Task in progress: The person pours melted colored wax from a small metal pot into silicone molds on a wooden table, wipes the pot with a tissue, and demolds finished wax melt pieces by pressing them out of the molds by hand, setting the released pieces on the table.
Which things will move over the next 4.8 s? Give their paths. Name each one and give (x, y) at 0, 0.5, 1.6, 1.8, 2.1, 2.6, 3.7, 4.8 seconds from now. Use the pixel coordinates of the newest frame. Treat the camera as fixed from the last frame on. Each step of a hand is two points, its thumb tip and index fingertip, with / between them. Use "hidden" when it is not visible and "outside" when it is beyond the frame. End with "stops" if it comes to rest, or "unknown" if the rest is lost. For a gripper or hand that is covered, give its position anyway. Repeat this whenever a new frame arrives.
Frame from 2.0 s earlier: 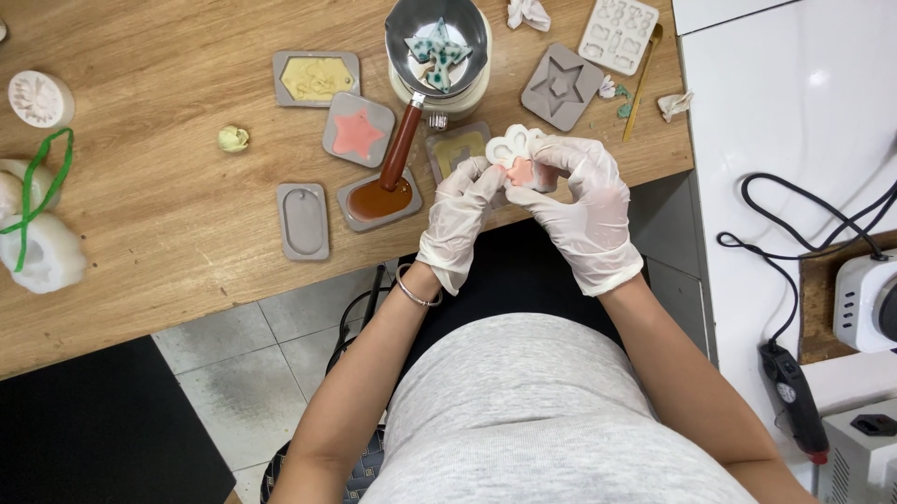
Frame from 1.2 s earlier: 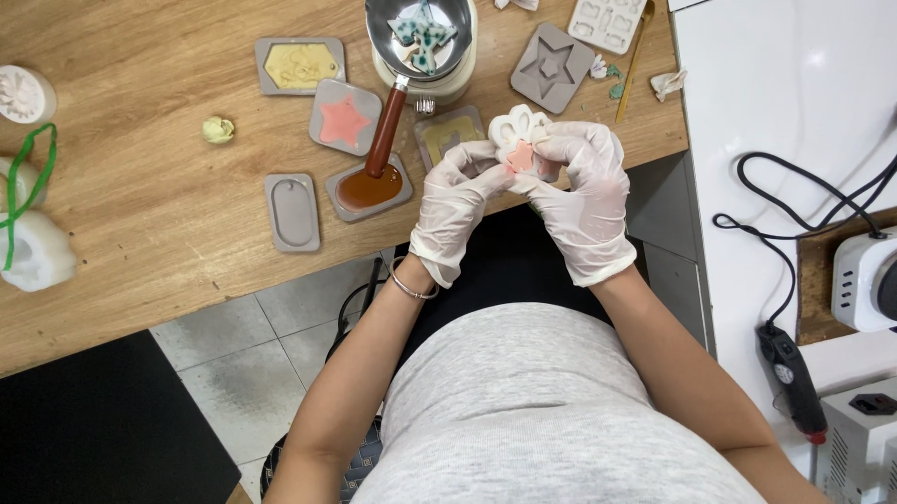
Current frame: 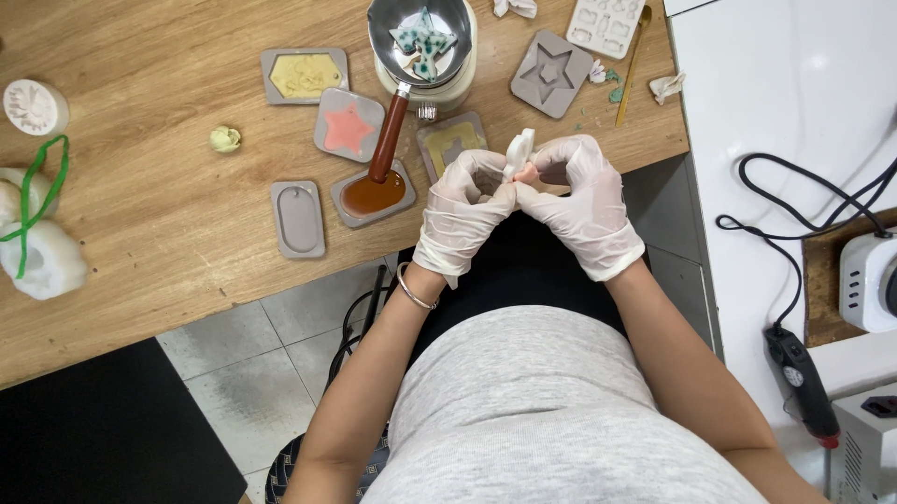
white flower silicone mold: (517, 153) (518, 157) (522, 163) (520, 164) (510, 161) (482, 172) (489, 175) (499, 160)
pink wax flower: (527, 174) (526, 174) (533, 176) (532, 176) (529, 169) (543, 150) (522, 139) (522, 139)
pink wax flower: hidden hidden hidden hidden hidden (487, 189) (504, 192) (518, 182)
left hand: (517, 184)/(506, 169) (517, 185)/(508, 168) (521, 186)/(515, 170) (521, 187)/(514, 174) (500, 169)/(493, 158) (455, 179)/(452, 170) (488, 178)/(485, 166) (494, 167)/(495, 157)
right hand: (515, 189)/(532, 169) (527, 185)/(531, 175) (516, 189)/(522, 178) (519, 190)/(527, 179) (528, 176)/(527, 174) (542, 164)/(545, 138) (523, 173)/(512, 175) (537, 156)/(508, 168)

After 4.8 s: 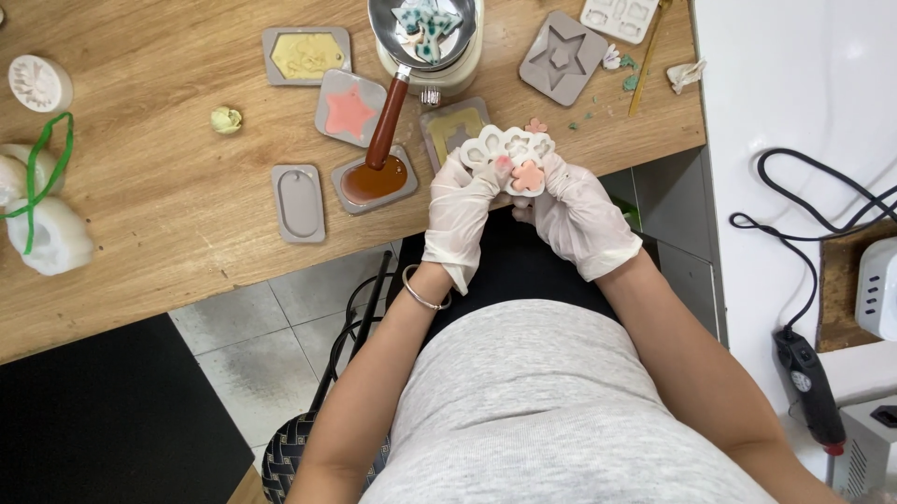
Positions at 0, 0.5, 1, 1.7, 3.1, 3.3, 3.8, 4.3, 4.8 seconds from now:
white flower silicone mold: (509, 153) (535, 150) (557, 145) (550, 150) (592, 139) stops
pink wax flower: (535, 126) (535, 126) (535, 126) (535, 126) (535, 126) (535, 126) (535, 126) (561, 136) (592, 148)
pink wax flower: (527, 176) (534, 170) (541, 167) (526, 168) (536, 173) (537, 202) (613, 135) (602, 142) (602, 142)
left hand: (503, 160)/(505, 150) (517, 157)/(486, 136) (559, 190)/(545, 152) (527, 172)/(523, 161) (499, 140)/(546, 151) (517, 163)/(550, 183) (502, 167)/(517, 178) (432, 194)/(456, 196) (417, 205)/(438, 205)
right hand: (548, 150)/(518, 161) (559, 145)/(529, 134) (557, 142)/(533, 133) (556, 150)/(556, 162) (583, 161)/(602, 125) (534, 215)/(532, 184) (601, 146)/(617, 115) (518, 152)/(523, 112) (573, 161)/(582, 135)

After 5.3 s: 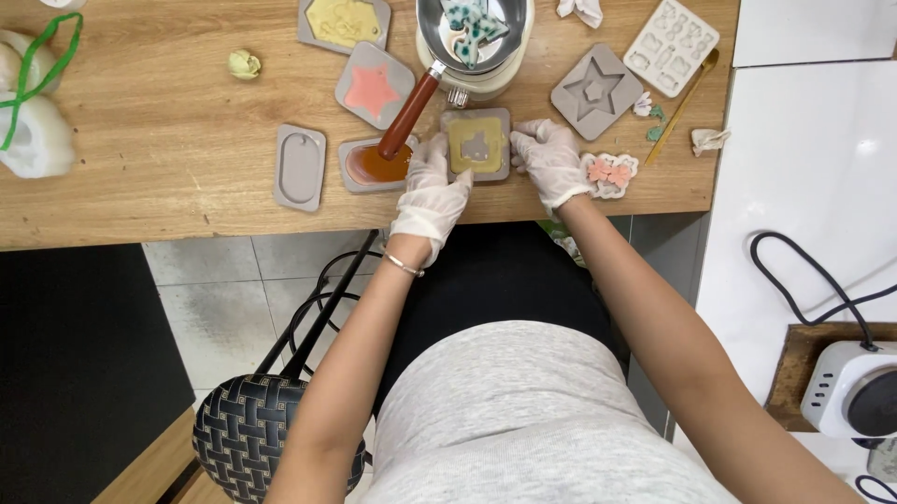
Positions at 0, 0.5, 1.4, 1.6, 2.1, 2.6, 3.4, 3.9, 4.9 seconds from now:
square gray mold with yellow wax: (475, 146) (489, 164) (502, 183) (505, 187) (504, 194) (488, 206) (491, 212) (494, 207) (495, 204)
left hand: (472, 172)/(450, 134) (487, 161)/(474, 153) (509, 181)/(498, 148) (513, 186)/(504, 154) (493, 167)/(492, 168) (445, 142)/(486, 179) (472, 145)/(499, 178) (480, 139)/(482, 175) (484, 148)/(500, 158)
right hand: (512, 137)/(513, 131) (537, 153)/(530, 149) (548, 173)/(544, 160) (548, 174)/(547, 164) (554, 145)/(540, 151) (515, 164)/(506, 167) (508, 168)/(511, 168) (505, 161)/(502, 159) (524, 156)/(524, 158)

